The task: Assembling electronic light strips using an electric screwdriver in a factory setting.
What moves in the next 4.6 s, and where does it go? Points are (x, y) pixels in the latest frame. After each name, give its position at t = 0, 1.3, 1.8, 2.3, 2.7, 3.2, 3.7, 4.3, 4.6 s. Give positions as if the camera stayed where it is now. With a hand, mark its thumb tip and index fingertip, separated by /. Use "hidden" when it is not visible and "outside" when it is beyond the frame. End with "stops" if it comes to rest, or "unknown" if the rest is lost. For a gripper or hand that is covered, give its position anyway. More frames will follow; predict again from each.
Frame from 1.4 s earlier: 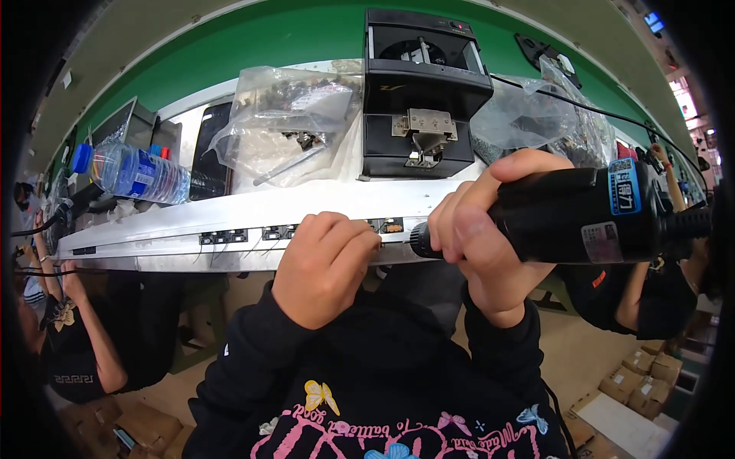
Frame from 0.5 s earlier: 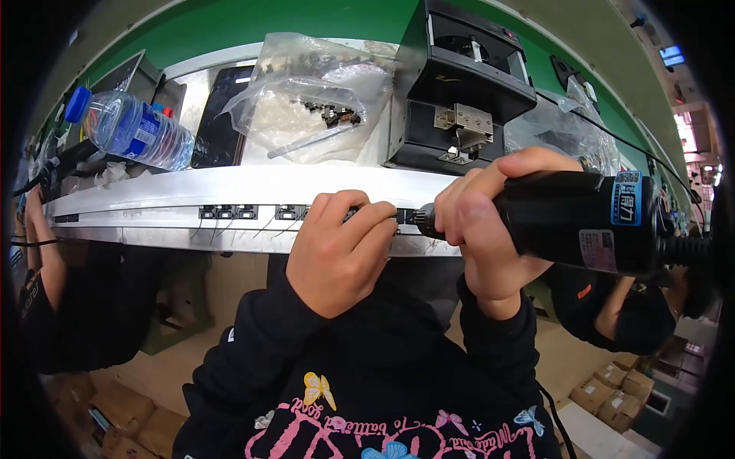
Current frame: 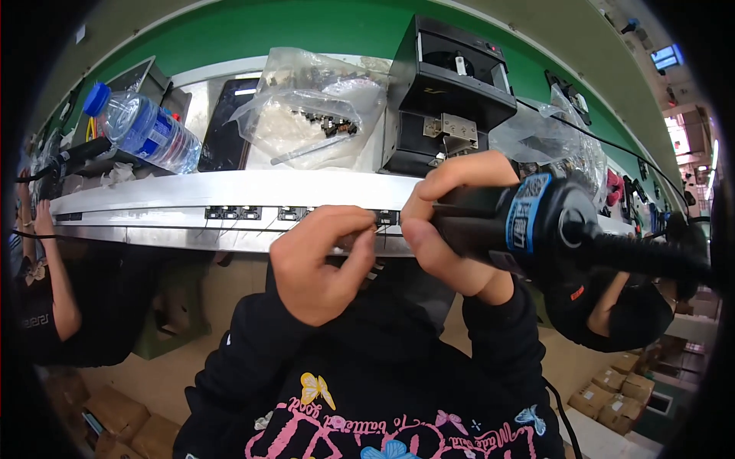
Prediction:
black electric screwdriver: (505, 224) (550, 299) (539, 274) (526, 250) stops
small black module with orange part and wire: hidden hidden (409, 269) (417, 252) (440, 228) (417, 225) (412, 223) hidden hidden
left hand: (363, 234)/(366, 213) (361, 292)/(357, 283) (408, 282)/(417, 259) (406, 259)/(416, 236) (391, 257)/(398, 239) (371, 252)/(382, 233) (369, 248)/(372, 236) (367, 240)/(364, 236) (358, 239)/(355, 235)
right hand: (411, 226)/(434, 186) (526, 295)/(554, 255) (440, 275)/(456, 237) (416, 261)/(429, 239) (437, 235)/(449, 217) (425, 236)/(423, 210) (414, 238)/(417, 218) (400, 238)/(406, 225) (390, 234)/(403, 221)

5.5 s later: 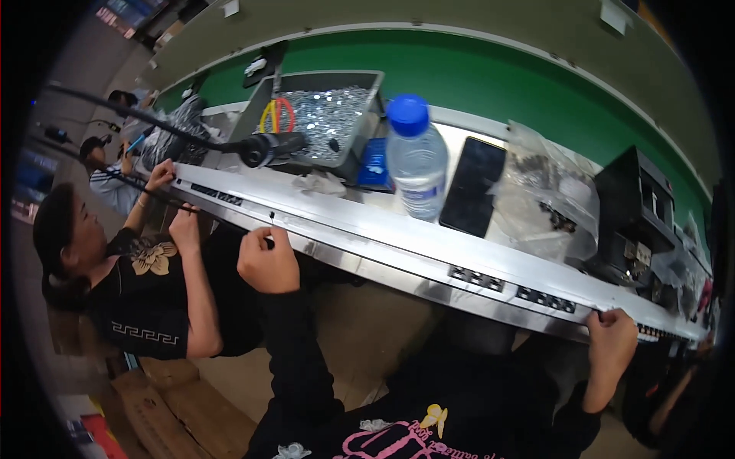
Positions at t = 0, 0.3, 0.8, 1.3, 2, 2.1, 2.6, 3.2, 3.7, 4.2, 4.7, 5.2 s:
black electric screwdriver: (651, 349) (651, 349) (651, 349) (651, 349) (651, 349) (651, 349) (658, 343) (650, 352) (645, 361) (639, 366) (643, 364) (645, 362)
small black plastic module: hidden hidden (297, 253) (416, 297) (271, 210) (260, 203) hidden hidden hidden hidden hidden hidden
left hand: (272, 227)/(269, 232) (270, 209)/(264, 212) (305, 240)/(298, 236) (409, 304)/(403, 296) (267, 204)/(259, 208) (274, 204)/(263, 207) (507, 306)/(522, 298) (455, 275)/(444, 252) (528, 317)/(543, 303) (557, 311)/(569, 306) (557, 307)/(564, 302) (559, 313)/(571, 308)
right hand: (597, 316)/(606, 320) (601, 313)/(613, 321) (620, 307)/(618, 315) (427, 310)/(428, 285) (603, 352)/(611, 343) (624, 353)/(631, 346) (646, 334)/(673, 317) (638, 342)/(654, 324) (627, 348)/(646, 323) (616, 355)/(638, 327) (616, 353)/(639, 321) (618, 351)/(642, 321)

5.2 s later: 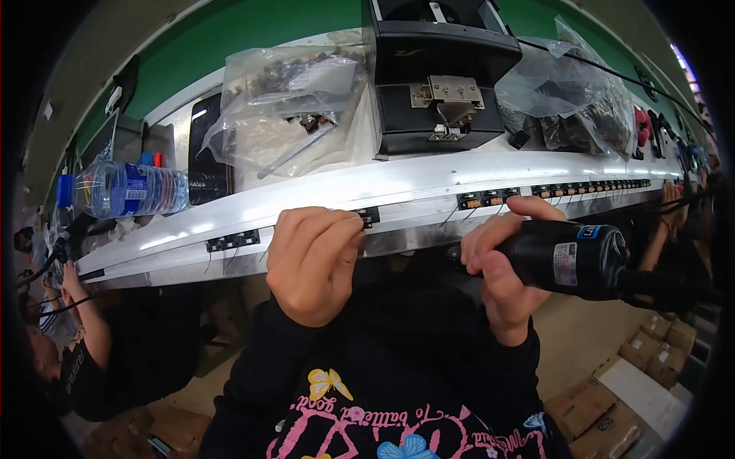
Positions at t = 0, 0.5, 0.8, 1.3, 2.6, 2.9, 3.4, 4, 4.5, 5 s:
black electric screwdriver: (549, 258) (548, 256) (547, 257) (550, 256) (538, 39) (602, 129) (543, 185) (503, 224) (632, 91) (608, 67)
left hand: (354, 234)/(354, 224) (354, 224)/(356, 208) (354, 227)/(359, 217) (358, 224)/(358, 218) (366, 229)/(366, 218) (364, 228)/(366, 218) (365, 228)/(366, 217) (367, 226)/(370, 216) (370, 225)/(368, 218) (371, 231)/(364, 218)
right hand: (477, 258)/(511, 193) (480, 255)/(512, 193) (475, 255)/(507, 191) (472, 254)/(512, 189) (556, 83)/outside (525, 115)/(536, 6) (432, 212)/(470, 106) (379, 235)/(404, 163) (572, 80)/outside (509, 55)/outside

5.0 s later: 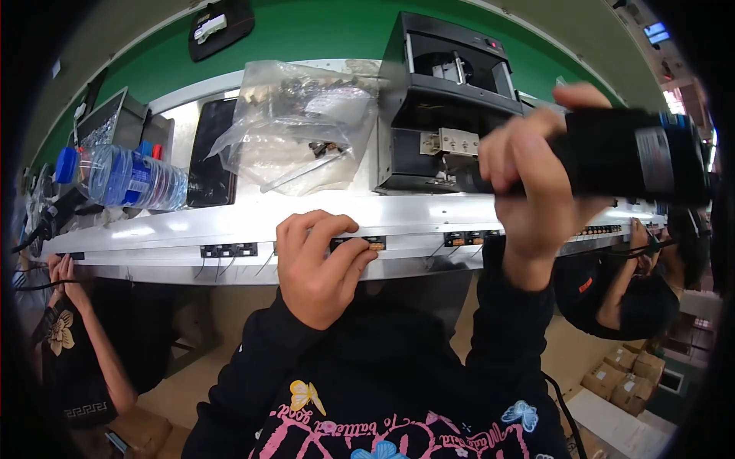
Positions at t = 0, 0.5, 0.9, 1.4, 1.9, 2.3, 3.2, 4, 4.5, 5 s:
black electric screwdriver: (597, 158) (514, 254) (475, 265) (469, 257) (623, 308) (601, 308) (585, 304) (559, 323) (564, 321) (580, 295)
small black module with wire lead: (376, 242) (376, 242) (376, 242) (393, 241) (410, 240) (426, 238) stops
left hand: (363, 257)/(360, 245) (356, 263)/(354, 252) (356, 264)/(354, 255) (363, 252)/(354, 247) (390, 253)/(392, 248) (260, 333)/(258, 330) (282, 331)/(287, 331) (290, 282)/(289, 278) (282, 310)/(282, 308) (296, 315)/(298, 315)
right hand: (523, 136)/(548, 70) (428, 238)/(485, 149) (389, 244)/(426, 185) (371, 264)/(401, 197) (609, 296)/(651, 248) (607, 307)/(632, 269) (583, 295)/(604, 261) (538, 311)/(572, 280) (552, 310)/(579, 276) (568, 277)/(583, 250)

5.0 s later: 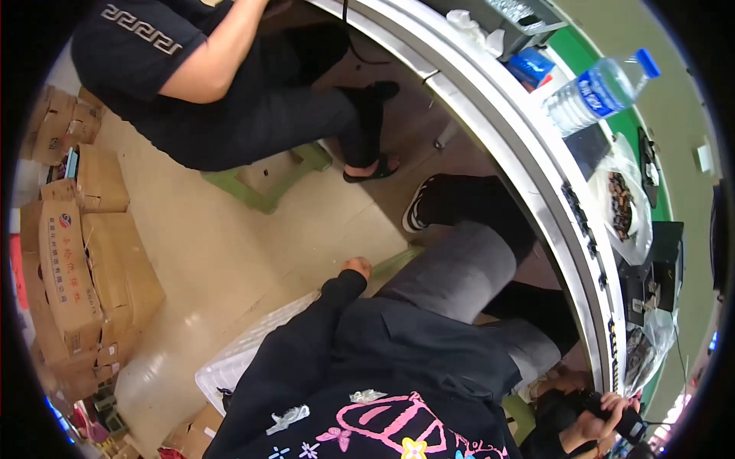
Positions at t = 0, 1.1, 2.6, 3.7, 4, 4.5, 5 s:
black electric screwdriver: (618, 418) (577, 455) (598, 428) (604, 433) (605, 431) (603, 424) (614, 409)
small black module with wire lead: (603, 283) (603, 283) (603, 283) (607, 299) (616, 302) stops
left hand: (368, 265)/(367, 268) (452, 302)/(457, 299) (433, 217)/(445, 199) (596, 295)/(608, 294) (611, 240)/(610, 235) (613, 225)/(611, 222) (608, 289)/(617, 284)
right hand: (624, 402)/(636, 394) (590, 443)/(597, 446) (600, 418)/(613, 415) (604, 417)/(616, 417) (606, 415)/(617, 414) (606, 408)/(617, 408) (613, 393)/(624, 392)

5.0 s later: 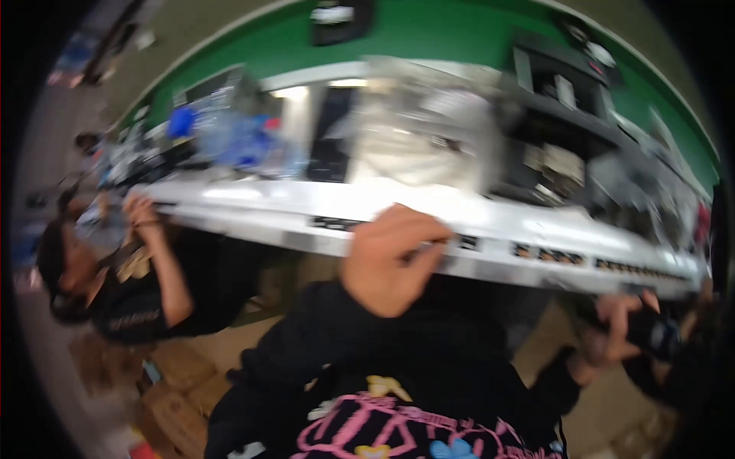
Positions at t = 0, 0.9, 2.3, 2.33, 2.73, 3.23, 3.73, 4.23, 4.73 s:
black electric screwdriver: (637, 325) (630, 340) (671, 171) (671, 183) (672, 243) (661, 142) (647, 250) (615, 260) (604, 227)
left hand: (441, 246)/(447, 233) (462, 248)/(477, 241) (459, 260)/(475, 246) (460, 259)/(476, 245) (464, 255)/(475, 240) (469, 256)/(482, 245) (466, 258)/(482, 244) (468, 258)/(483, 243) (476, 260)/(485, 252)
right hand: (622, 307)/(646, 291) (618, 319)/(649, 298) (622, 153)/(644, 87) (627, 156)/(655, 100) (660, 220)/(697, 155) (633, 127)/(643, 71) (608, 216)/(645, 157) (545, 238)/(584, 181) (532, 245)/(567, 184)

